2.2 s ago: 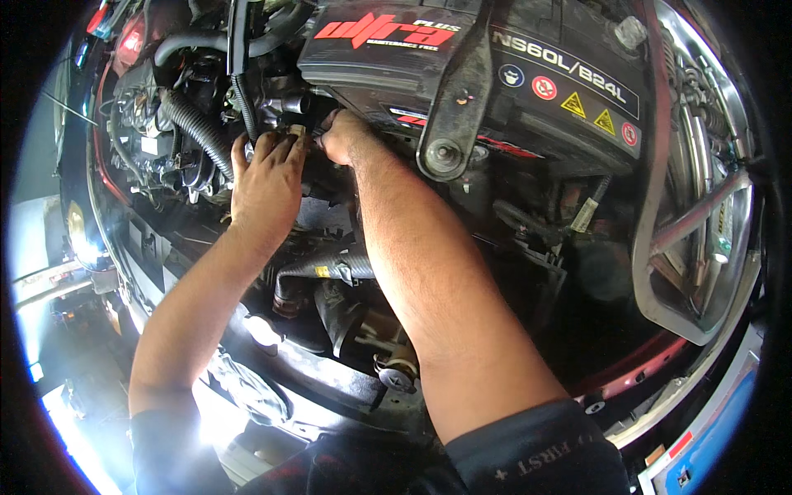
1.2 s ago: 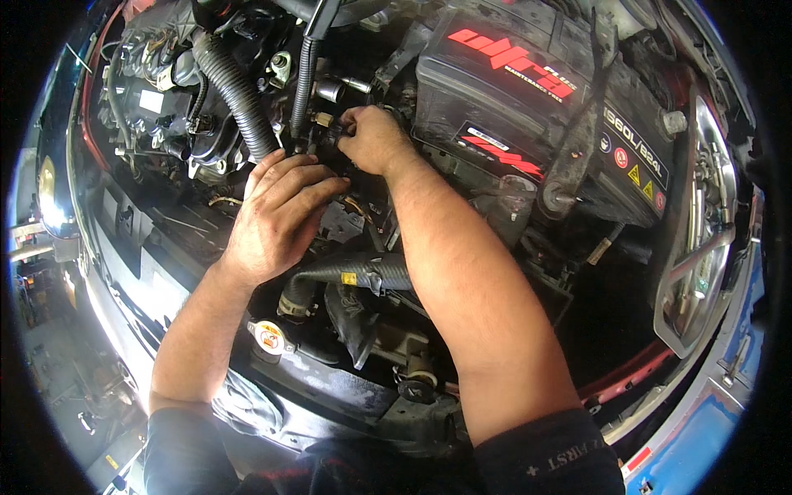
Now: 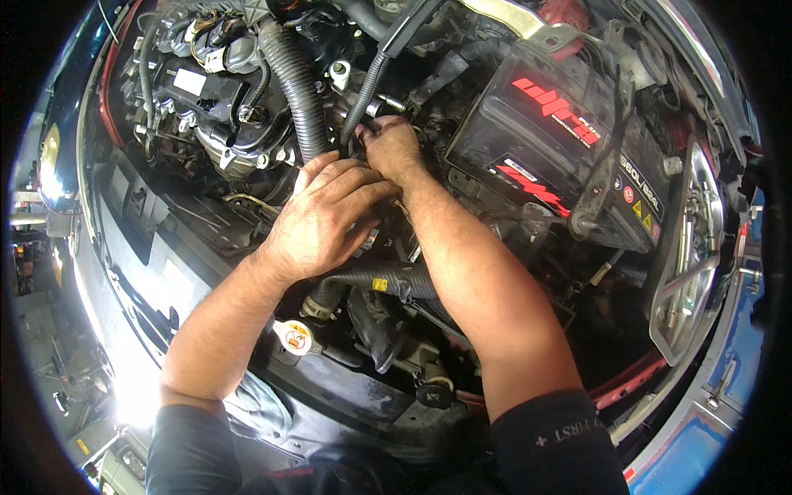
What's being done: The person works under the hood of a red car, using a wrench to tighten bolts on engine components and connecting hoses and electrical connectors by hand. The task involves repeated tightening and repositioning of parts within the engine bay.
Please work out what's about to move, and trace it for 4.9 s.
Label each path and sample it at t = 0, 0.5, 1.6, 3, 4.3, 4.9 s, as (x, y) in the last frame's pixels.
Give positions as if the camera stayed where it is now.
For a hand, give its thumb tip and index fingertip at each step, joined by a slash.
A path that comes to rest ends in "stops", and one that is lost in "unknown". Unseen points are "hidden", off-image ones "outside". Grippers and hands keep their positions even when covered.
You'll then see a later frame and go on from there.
black electrical connector with yellow insert: (370, 126) hidden hidden hidden (367, 135) (387, 202)
left hand: (367, 222)/(393, 186) (368, 228)/(393, 185) (371, 244)/(396, 191) (367, 244)/(392, 192) (361, 240)/(382, 198) (358, 246)/(358, 223)
right hand: (357, 129)/(369, 130) (363, 136)/(368, 139) (366, 130)/(366, 134) (359, 126)/(363, 137) (363, 128)/(364, 141) (390, 203)/(375, 181)

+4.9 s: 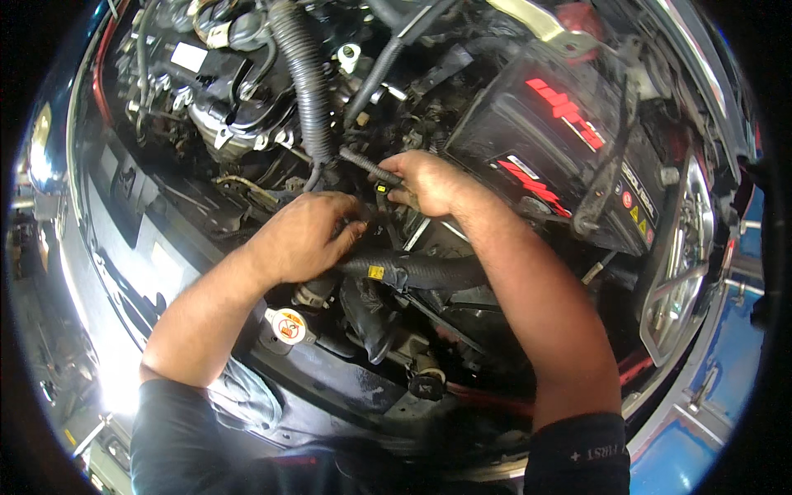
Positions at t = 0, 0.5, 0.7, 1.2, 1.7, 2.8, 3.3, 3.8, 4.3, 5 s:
short corrugated cable with metal terminal: (370, 168) (379, 162) stops
left hand: (354, 234)/(354, 210) (386, 186)/(389, 192) (380, 193)/(382, 187) (382, 202)/(381, 185) (387, 194)/(380, 185) (384, 190)/(382, 193) (371, 195)/(364, 182) (374, 196)/(364, 188) (373, 195)/(365, 181) (390, 186)/(379, 188)
right hand: (386, 191)/(371, 169) (394, 187)/(380, 163) (391, 180)/(378, 158) (390, 185)/(393, 171) (390, 179)/(395, 178) (395, 168)/(396, 173) (387, 181)/(393, 181) (383, 185)/(392, 181) (385, 185)/(396, 181) (391, 163)/(390, 162)

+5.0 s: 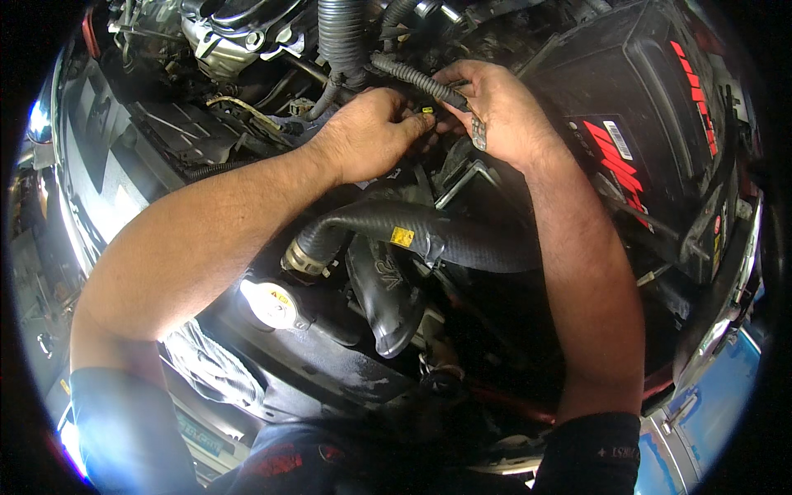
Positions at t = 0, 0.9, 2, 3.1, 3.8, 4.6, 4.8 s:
black electrical connector with yellow insert: (427, 111) (422, 42) (404, 37) (405, 50) (393, 34) (394, 41) (399, 36)
left hand: (427, 123)/(410, 124) (418, 154)/(398, 127) (423, 166)/(402, 131) (419, 172)/(403, 140) (419, 178)/(395, 131) (422, 178)/(398, 132) (417, 176)/(398, 137)
right hand: (434, 95)/(431, 94) (408, 55)/(425, 51) (387, 29)/(402, 41) (394, 48)/(399, 52) (379, 40)/(397, 35) (383, 40)/(397, 51) (378, 35)/(393, 45)

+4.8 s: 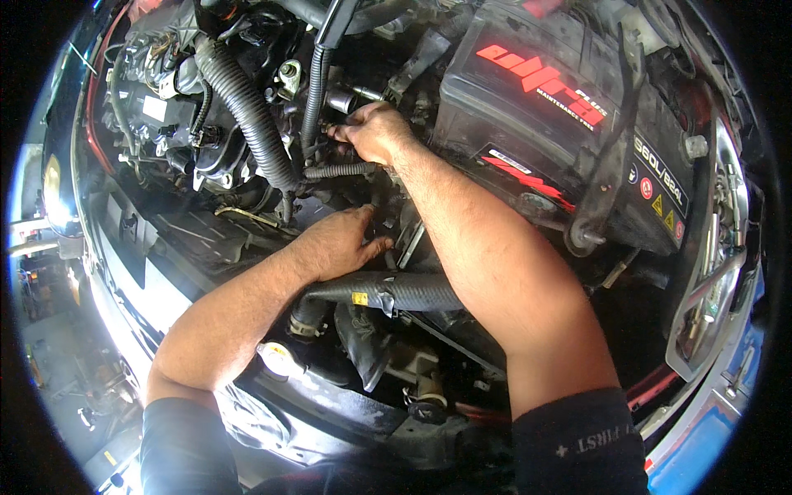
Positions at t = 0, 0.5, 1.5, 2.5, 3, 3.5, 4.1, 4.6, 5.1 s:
left hand: (386, 243)/(367, 213) (387, 241)/(366, 211) (380, 242)/(360, 217) (310, 231)/(311, 201) (297, 140)/(307, 107) (275, 142)/(278, 118) (294, 122)/(291, 110) (242, 149)/(271, 125) (241, 156)/(270, 110)
right hand: (326, 133)/(343, 136) (342, 138)/(356, 146) (342, 128)/(354, 133) (335, 118)/(353, 93) (316, 114)/(335, 90) (320, 103)/(318, 96) (318, 159)/(302, 139) (321, 136)/(316, 131) (324, 127)/(324, 119)

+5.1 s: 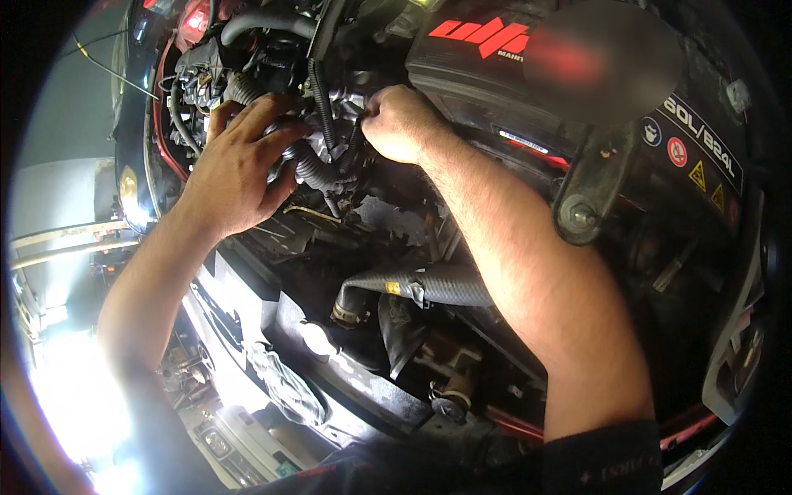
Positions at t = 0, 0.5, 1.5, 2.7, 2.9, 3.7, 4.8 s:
thin corrugated wiring harness with black plastic guide: (318, 74) (318, 74) (318, 74) (318, 74) (318, 74) (318, 74) (338, 81)
left hand: (283, 163)/(301, 122) (301, 119)/(274, 73) (307, 82)/(312, 63) (293, 76)/(309, 62) (296, 76)/(310, 60) (299, 73)/(310, 56) (308, 87)/(315, 67)
right hand: (364, 129)/(367, 122) (351, 115)/(344, 98) (350, 121)/(353, 113) (345, 108)/(336, 81) (350, 109)/(338, 83) (347, 108)/(337, 84) (338, 108)/(340, 100)

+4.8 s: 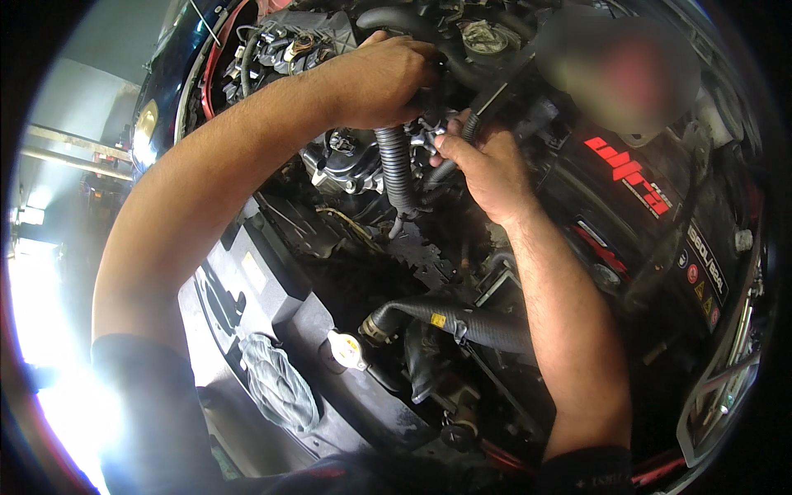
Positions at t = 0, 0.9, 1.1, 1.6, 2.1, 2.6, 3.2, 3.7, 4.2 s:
right hand: (439, 139)/(442, 133) (445, 122)/(449, 112) (445, 123)/(452, 109) (442, 131)/(443, 115) (439, 136)/(434, 114) (437, 132)/(434, 118) (434, 134)/(431, 123) stops

